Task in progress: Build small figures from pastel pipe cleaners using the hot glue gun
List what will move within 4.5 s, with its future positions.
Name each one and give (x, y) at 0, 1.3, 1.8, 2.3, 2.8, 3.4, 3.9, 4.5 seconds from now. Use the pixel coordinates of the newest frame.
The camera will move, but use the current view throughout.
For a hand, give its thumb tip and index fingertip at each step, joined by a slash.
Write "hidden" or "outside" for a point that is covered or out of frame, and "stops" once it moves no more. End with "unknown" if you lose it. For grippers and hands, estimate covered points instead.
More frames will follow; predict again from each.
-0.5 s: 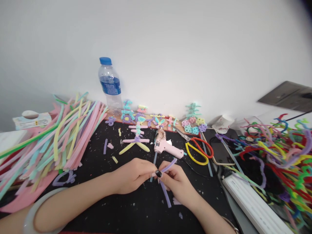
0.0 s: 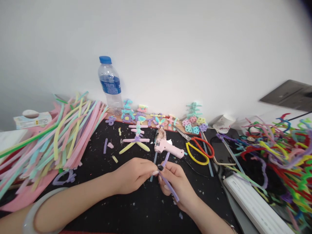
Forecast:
twisted purple pipe cleaner figure: (161, 174) (158, 164) (151, 147) (152, 151) (153, 151) (150, 146) (150, 153) (149, 165)
left hand: (154, 171)/(155, 180) (155, 166)/(154, 176) (149, 146)/(153, 155) (151, 153)/(154, 154) (153, 154)/(154, 149) (150, 148)/(152, 142) (146, 143)/(149, 150) (154, 164)/(156, 162)
right hand: (160, 165)/(162, 177) (156, 162)/(160, 172) (155, 158)/(158, 152) (151, 162)/(153, 155) (152, 162)/(155, 154) (160, 154)/(157, 152) (162, 156)/(157, 154) (162, 156)/(159, 158)

